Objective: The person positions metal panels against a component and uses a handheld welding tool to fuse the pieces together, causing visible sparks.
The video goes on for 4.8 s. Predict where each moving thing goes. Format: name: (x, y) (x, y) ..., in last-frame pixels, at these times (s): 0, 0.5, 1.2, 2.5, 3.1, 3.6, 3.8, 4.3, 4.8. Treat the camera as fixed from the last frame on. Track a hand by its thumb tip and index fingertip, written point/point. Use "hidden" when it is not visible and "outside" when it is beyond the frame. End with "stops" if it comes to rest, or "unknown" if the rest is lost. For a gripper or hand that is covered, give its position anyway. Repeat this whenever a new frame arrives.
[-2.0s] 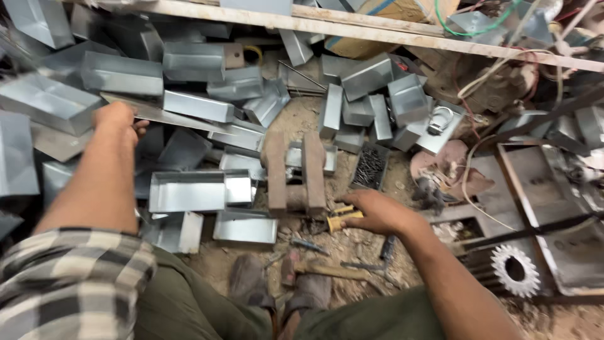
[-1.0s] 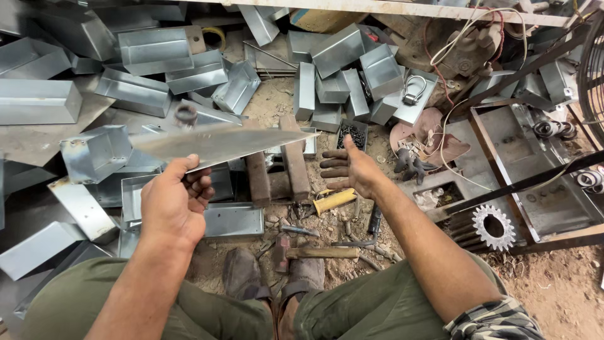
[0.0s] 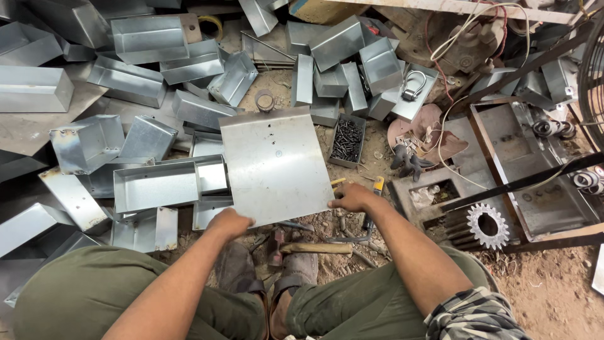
square metal panel with ring socket: (276, 166) (276, 166) (279, 162) (300, 157) (288, 155) stops
short dark metal bar tool: (296, 225) (296, 225) (296, 225) (296, 225) (296, 225) (296, 225) (296, 225) (292, 217) (288, 210)
left hand: (255, 222)/(239, 226) (244, 191)/(234, 171) (237, 186)/(228, 173) (240, 153)/(229, 149) (234, 191)/(237, 201) (240, 179)/(220, 164) (237, 179)/(219, 165) (239, 180)/(227, 151) (238, 176)/(224, 153)
right hand: (329, 205)/(334, 199) (326, 201)/(332, 203) (343, 172)/(345, 180) (329, 182)/(334, 190) (334, 172)/(350, 161) (348, 172)/(358, 168) (344, 212)/(349, 213) (296, 229)/(296, 229) (294, 224)/(293, 226)

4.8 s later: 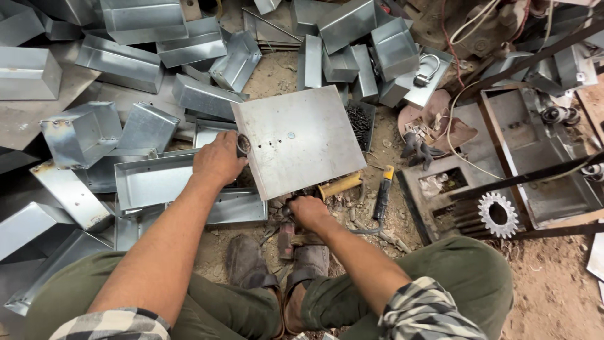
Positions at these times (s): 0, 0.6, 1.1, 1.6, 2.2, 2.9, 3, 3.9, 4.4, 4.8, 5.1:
square metal panel with ring socket: (297, 141) (294, 139) (295, 136) (293, 138) (294, 139) (293, 142) (291, 143) (298, 151) stops
short dark metal bar tool: (296, 195) (325, 140) (316, 122) (304, 127) (296, 123) (289, 123) (290, 106) (294, 108) (291, 131) (292, 135) (301, 134)
left hand: (247, 161)/(232, 136) (258, 176)/(233, 148) (256, 174)/(237, 155) (255, 175)/(235, 156) (255, 177)/(234, 161) (254, 175)/(233, 159) (254, 175)/(232, 158) (251, 176)/(230, 159) (249, 176)/(227, 158) (250, 176)/(233, 148) (249, 177)/(233, 150)
right hand: (300, 209)/(299, 211) (326, 135)/(337, 116) (315, 125)/(331, 106) (315, 120)/(334, 97) (295, 128)/(304, 103) (291, 127)/(289, 100) (292, 110)/(296, 80) (294, 122)/(293, 99) (299, 125)/(302, 100) (291, 136)/(296, 111) (296, 134)/(315, 108)

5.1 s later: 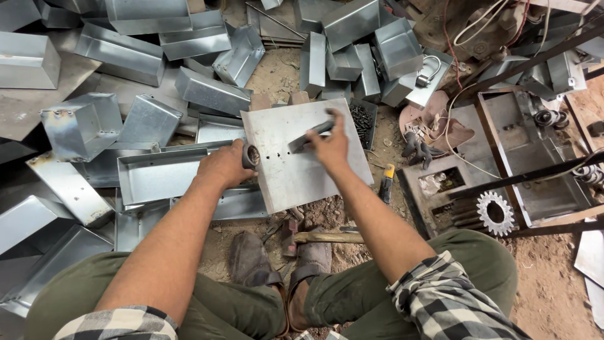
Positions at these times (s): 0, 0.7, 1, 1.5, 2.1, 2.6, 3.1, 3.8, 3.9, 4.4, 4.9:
short dark metal bar tool: (311, 136) (317, 135) (325, 126) (303, 138) (291, 142) (289, 142) (288, 146) (282, 148) (284, 142) (298, 132) (296, 131)
right hand: (303, 135)/(323, 109) (317, 129)/(338, 112) (318, 126)/(337, 109) (297, 139)/(313, 117) (284, 143)/(297, 118) (289, 141)/(305, 121) (288, 142)/(306, 122) (292, 136)/(309, 117) (281, 145)/(292, 121) (290, 134)/(301, 112) (290, 134)/(303, 112)

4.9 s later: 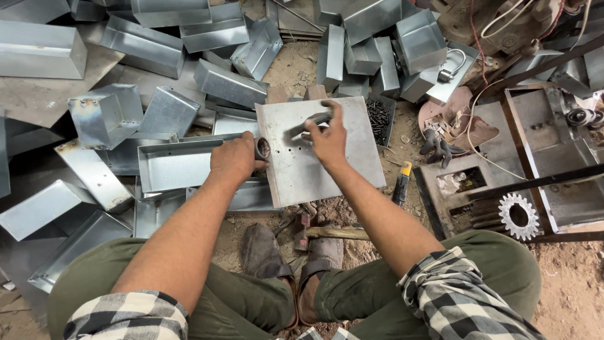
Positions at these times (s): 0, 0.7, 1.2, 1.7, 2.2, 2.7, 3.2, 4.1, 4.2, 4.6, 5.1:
short dark metal bar tool: (308, 126) (305, 123) (297, 134) (298, 134) (297, 133) (296, 134) (302, 120) (292, 132) (296, 120) (286, 133) (292, 131)
right hand: (302, 128)/(314, 106) (304, 124)/(317, 102) (302, 123)/(316, 103) (298, 131)/(306, 109) (296, 131)/(299, 105) (286, 132)/(307, 99) (290, 130)/(295, 97) (285, 133)/(297, 97) (287, 133)/(294, 100) (282, 132)/(290, 98) (282, 137)/(291, 102)

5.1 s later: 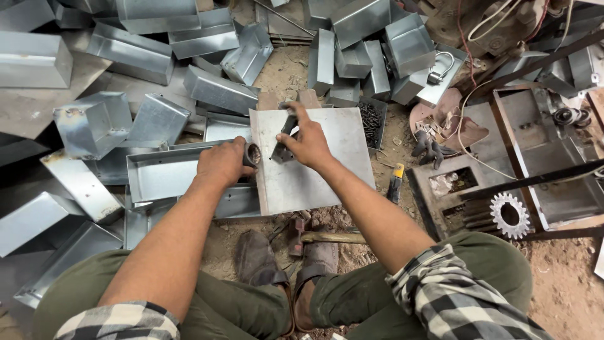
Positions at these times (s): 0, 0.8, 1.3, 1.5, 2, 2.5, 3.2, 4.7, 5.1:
square metal panel with ring socket: (312, 161) (309, 161) (299, 154) (293, 142) (284, 129) (292, 126) (292, 128) (318, 113) (296, 94)
short dark metal bar tool: (284, 137) (320, 148) (391, 175) (378, 196) (340, 217) stops
left hand: (253, 174)/(237, 149) (253, 174)/(242, 144) (252, 179)/(232, 147) (256, 188)/(229, 156) (264, 185)/(233, 165) (271, 181)/(240, 159) (267, 181)/(239, 162) (264, 155)/(253, 165) (241, 145)/(244, 154)
right hand: (275, 141)/(284, 107) (316, 150)/(315, 117) (390, 174)/(392, 154) (379, 179)/(385, 164) (371, 166)/(374, 155) (356, 144)/(357, 138) (360, 134)/(364, 130) (346, 104)/(346, 104) (318, 145)/(307, 140)

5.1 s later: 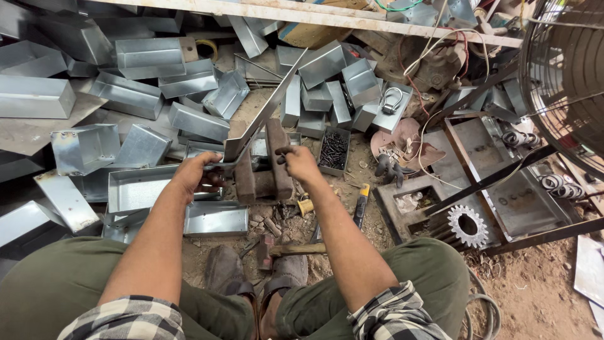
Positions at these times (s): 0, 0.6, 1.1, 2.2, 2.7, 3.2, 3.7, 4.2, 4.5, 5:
square metal panel with ring socket: (262, 113) (268, 118) (267, 115) (271, 112) (271, 111) (279, 125) (282, 137) (275, 144) (266, 147) (258, 145)
left hand: (217, 155)/(221, 164) (221, 156)/(226, 165) (223, 156)/(225, 166) (226, 161)/(229, 171) (229, 163)/(232, 170) (237, 170)/(231, 176) (251, 177)/(235, 184) (251, 180)/(236, 186) (226, 165)/(205, 158) (216, 169)/(200, 164)
right hand: (286, 156)/(276, 152) (263, 140)/(263, 137) (261, 138)/(263, 136) (265, 143)/(264, 139) (267, 144)/(265, 143) (274, 152)/(273, 147) (285, 159)/(278, 155) (280, 159)/(272, 156) (254, 163)/(245, 160) (254, 167)/(244, 164)

